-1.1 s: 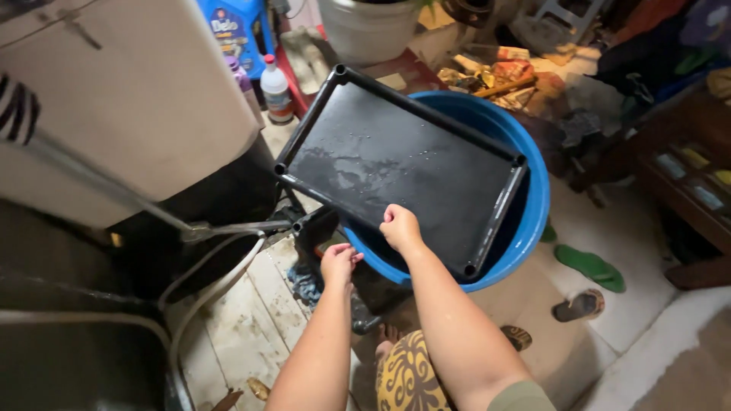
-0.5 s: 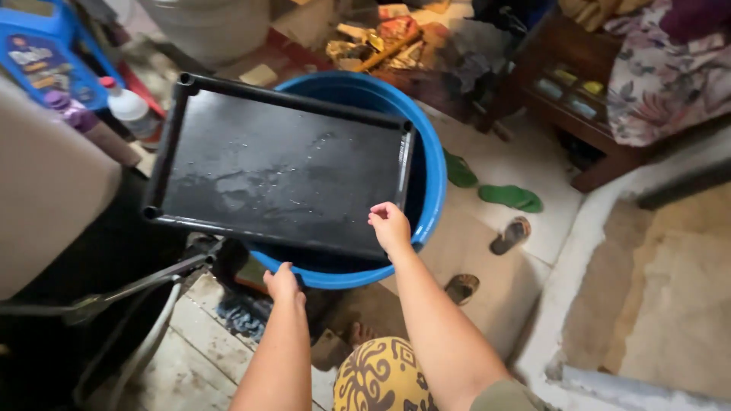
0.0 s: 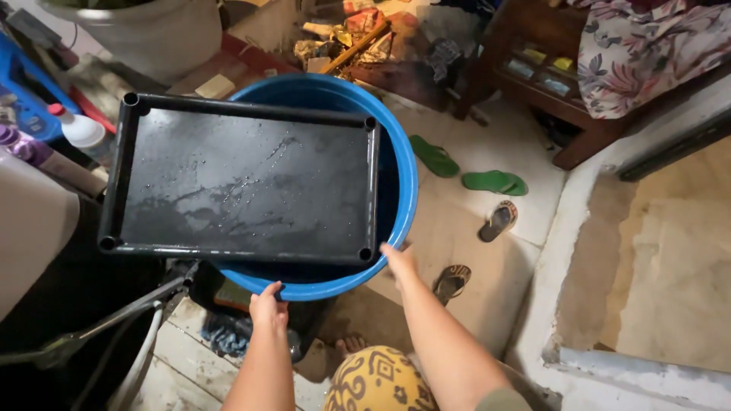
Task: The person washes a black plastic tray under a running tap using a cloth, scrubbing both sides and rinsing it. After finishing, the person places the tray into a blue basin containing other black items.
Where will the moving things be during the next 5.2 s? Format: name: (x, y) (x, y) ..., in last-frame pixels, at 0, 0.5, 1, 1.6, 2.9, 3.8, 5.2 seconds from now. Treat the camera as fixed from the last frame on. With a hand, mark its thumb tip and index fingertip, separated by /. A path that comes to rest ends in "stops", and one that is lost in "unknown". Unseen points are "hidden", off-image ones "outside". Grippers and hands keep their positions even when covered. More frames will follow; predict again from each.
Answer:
clean wet black plastic tray: (244, 179) (225, 152) (349, 147) (425, 173) (439, 231) (409, 190) (409, 190)
blue plastic basin: (303, 188) (302, 162) (420, 173) (471, 216) (470, 266) (446, 270) (446, 270)
dusty black plastic tray: (257, 314) (257, 314) (257, 314) (257, 314) (257, 314) (257, 314) (270, 255)
left hand: (278, 283)/(269, 280) (260, 268)/(249, 259) (304, 203)/(298, 201) (378, 220)/(370, 207) (382, 252)/(384, 254) (370, 250)/(374, 250) (238, 351)/(234, 349)
right hand: (384, 247)/(393, 242) (373, 254)/(374, 250) (433, 277)/(439, 269) (449, 305)/(453, 301) (448, 313)/(442, 310) (377, 250)/(376, 244) (330, 263)/(336, 266)

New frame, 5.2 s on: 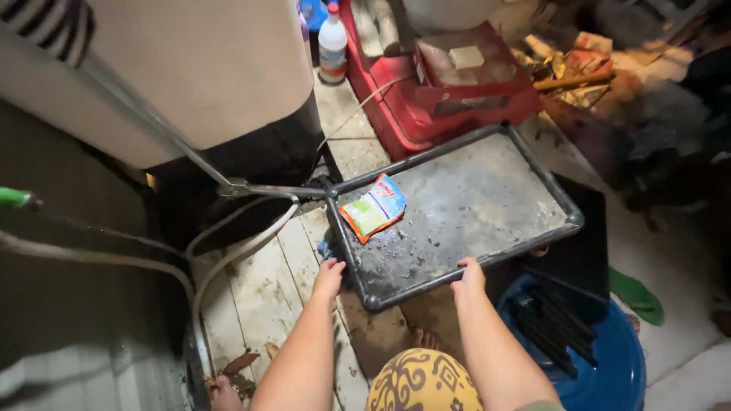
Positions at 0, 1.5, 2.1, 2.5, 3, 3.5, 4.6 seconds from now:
dusty black plastic tray: (451, 215) (287, 289) (263, 310) (258, 310) (251, 336) (239, 309) (239, 309)
Wings detergent sachet: (372, 208) (237, 313) (156, 364) (70, 370) (49, 358) (69, 356) (149, 328)
left hand: (345, 261)/(338, 257) (231, 279)/(220, 274) (169, 335)/(164, 328) (102, 341)/(99, 340) (83, 325)/(80, 322) (99, 322)/(96, 316) (167, 317)/(155, 319)
right hand: (462, 254)/(464, 260) (379, 263)/(380, 268) (329, 285)/(332, 285) (315, 307)/(317, 308) (320, 326)/(325, 321) (249, 343)/(246, 366) (335, 335)/(339, 325)

